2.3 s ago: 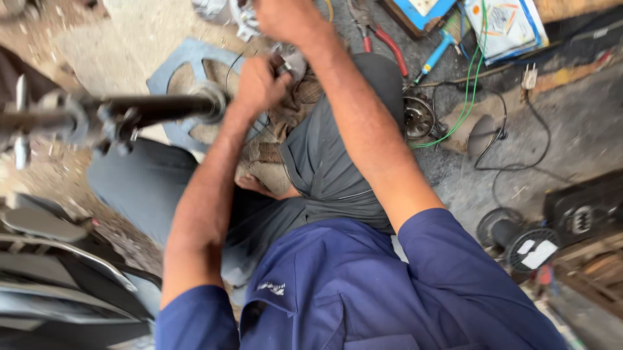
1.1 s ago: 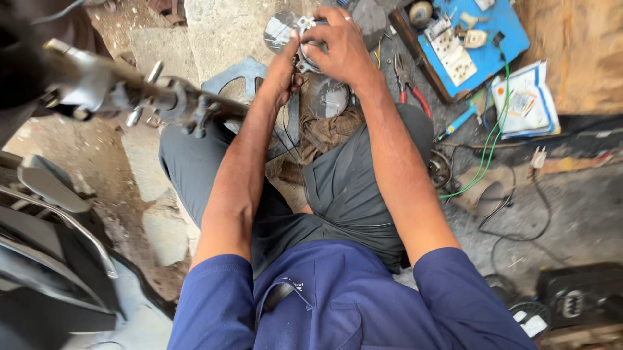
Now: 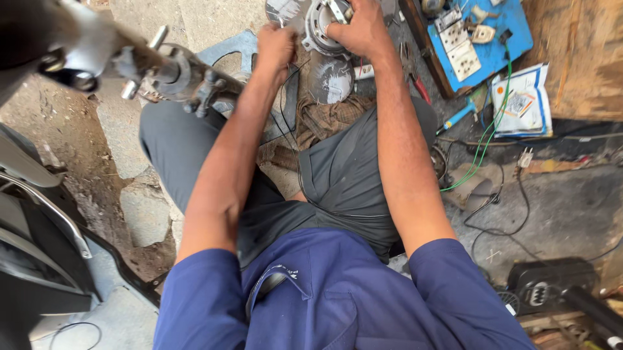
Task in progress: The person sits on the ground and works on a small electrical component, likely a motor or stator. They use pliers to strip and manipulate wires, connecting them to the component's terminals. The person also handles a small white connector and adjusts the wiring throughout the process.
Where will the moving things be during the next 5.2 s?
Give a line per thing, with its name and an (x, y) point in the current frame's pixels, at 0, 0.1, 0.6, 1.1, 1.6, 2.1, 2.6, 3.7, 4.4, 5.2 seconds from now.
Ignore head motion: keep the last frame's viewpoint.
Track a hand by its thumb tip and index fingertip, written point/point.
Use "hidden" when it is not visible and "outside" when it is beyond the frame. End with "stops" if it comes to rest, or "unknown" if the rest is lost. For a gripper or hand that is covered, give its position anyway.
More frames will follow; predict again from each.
round silver motor housing: (329, 27) (330, 25) (334, 22) (335, 21) (342, 9) (343, 17) stops
small steel wrench: hidden (280, 18) (301, 23) (323, 28) (347, 34) (345, 37) (347, 53) (350, 48) outside hidden
left hand: (292, 19)/(295, 22) (294, 26)/(296, 24) (299, 35)/(298, 37) (306, 31)/(301, 15) (330, 31)/(330, 27) (330, 29)/(329, 27) (338, 38)/(331, 38) (337, 31)/(333, 30) (313, 2)/outside (401, 45)/(395, 46)
right hand: (333, 28)/(339, 1) (336, 26)/(344, 4) (340, 19)/(349, 9) (337, 21)/outside (335, 24)/outside (337, 33)/outside (337, 35)/outside (338, 29)/outside (340, 26)/outside (337, 20)/outside

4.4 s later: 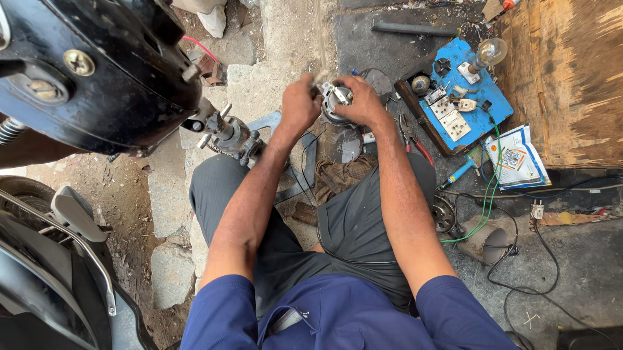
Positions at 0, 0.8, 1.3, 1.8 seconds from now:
small steel wrench: (314, 86) hidden hidden (407, 156)
left hand: (316, 96)/(314, 89) (391, 125)/(387, 126) (392, 127)/(394, 124) (411, 143)/(410, 143)
right hand: (337, 111)/(336, 82) (336, 107)/(346, 88) (341, 108)/(352, 85) (333, 112)/(355, 78)

